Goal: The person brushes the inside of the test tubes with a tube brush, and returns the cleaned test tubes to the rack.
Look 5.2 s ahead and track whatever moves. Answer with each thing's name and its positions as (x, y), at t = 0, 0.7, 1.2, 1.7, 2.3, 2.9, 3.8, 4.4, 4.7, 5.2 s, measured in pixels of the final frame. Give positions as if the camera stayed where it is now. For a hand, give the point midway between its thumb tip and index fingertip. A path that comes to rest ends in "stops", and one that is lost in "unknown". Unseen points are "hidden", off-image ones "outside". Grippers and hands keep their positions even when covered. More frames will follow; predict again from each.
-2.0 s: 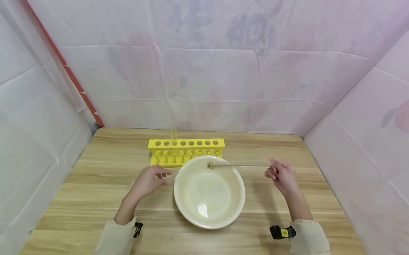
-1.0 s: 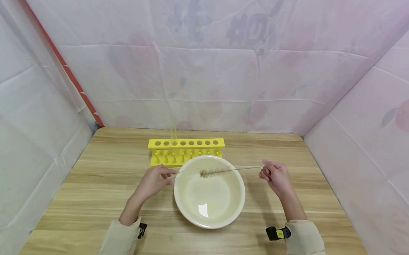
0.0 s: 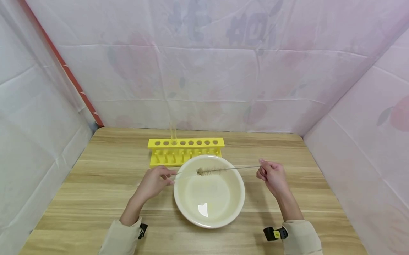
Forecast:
clear glass test tube: (175, 176) (175, 177) (177, 178) (178, 179) (177, 179) (178, 178) (181, 177) (185, 176) (187, 177) (190, 179)
wire-handled tube brush: (229, 169) (228, 170) (226, 172) (226, 173) (224, 172) (221, 172) (213, 172) (207, 173) (202, 175) (193, 178)
left hand: (180, 179) (180, 182) (182, 183) (183, 184) (182, 183) (183, 183) (187, 181) (193, 180) (196, 180) (203, 182)
right hand: (271, 168) (269, 168) (265, 170) (266, 170) (263, 170) (261, 170) (253, 171) (246, 172) (241, 174) (230, 178)

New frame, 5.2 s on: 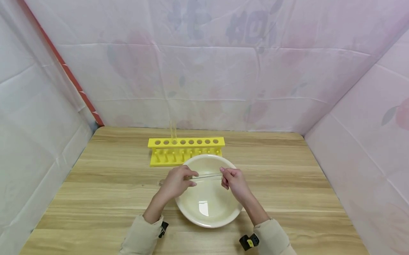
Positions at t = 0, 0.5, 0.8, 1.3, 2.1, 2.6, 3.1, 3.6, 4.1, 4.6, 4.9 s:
wire-handled tube brush: (194, 178) (194, 177) (194, 176) (193, 174) (194, 173) (195, 173) (197, 173) (199, 174) (198, 175) (200, 175) (202, 176)
right hand: (231, 177) (230, 176) (231, 175) (234, 174) (233, 175) (236, 174) (236, 176) (239, 174) (238, 176) (240, 175) (243, 175)

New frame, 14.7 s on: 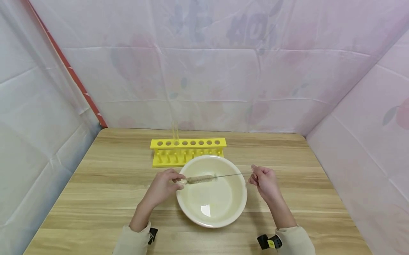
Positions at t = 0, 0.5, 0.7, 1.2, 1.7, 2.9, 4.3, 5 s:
wire-handled tube brush: (220, 176) (224, 174) (226, 176) (226, 176) (228, 177) (233, 175) (232, 179) (219, 181)
left hand: (190, 186) (187, 183) (185, 185) (184, 187) (183, 190) (181, 186) (181, 189) (188, 189)
right hand: (264, 174) (269, 174) (269, 175) (270, 174) (271, 175) (277, 177) (273, 177) (260, 180)

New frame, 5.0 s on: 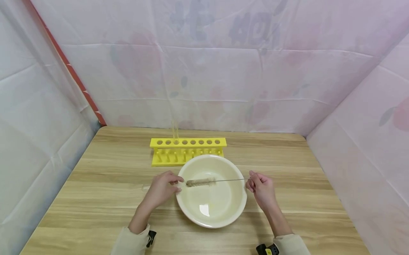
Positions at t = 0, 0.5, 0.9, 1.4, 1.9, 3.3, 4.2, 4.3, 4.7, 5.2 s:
clear glass test tube: (180, 184) (190, 184) (192, 184) (192, 185) (193, 184) (190, 182) (187, 182) (187, 182) (187, 183) (184, 185)
wire-handled tube brush: (219, 181) (198, 182) (196, 184) (196, 184) (201, 184) (206, 180) (210, 179) (210, 179) (213, 180) (214, 180)
left hand: (187, 188) (204, 187) (207, 188) (207, 188) (209, 189) (204, 186) (200, 186) (200, 186) (200, 187) (198, 189)
right hand: (260, 180) (239, 182) (236, 183) (236, 183) (240, 182) (247, 177) (252, 177) (253, 177) (258, 177) (258, 176)

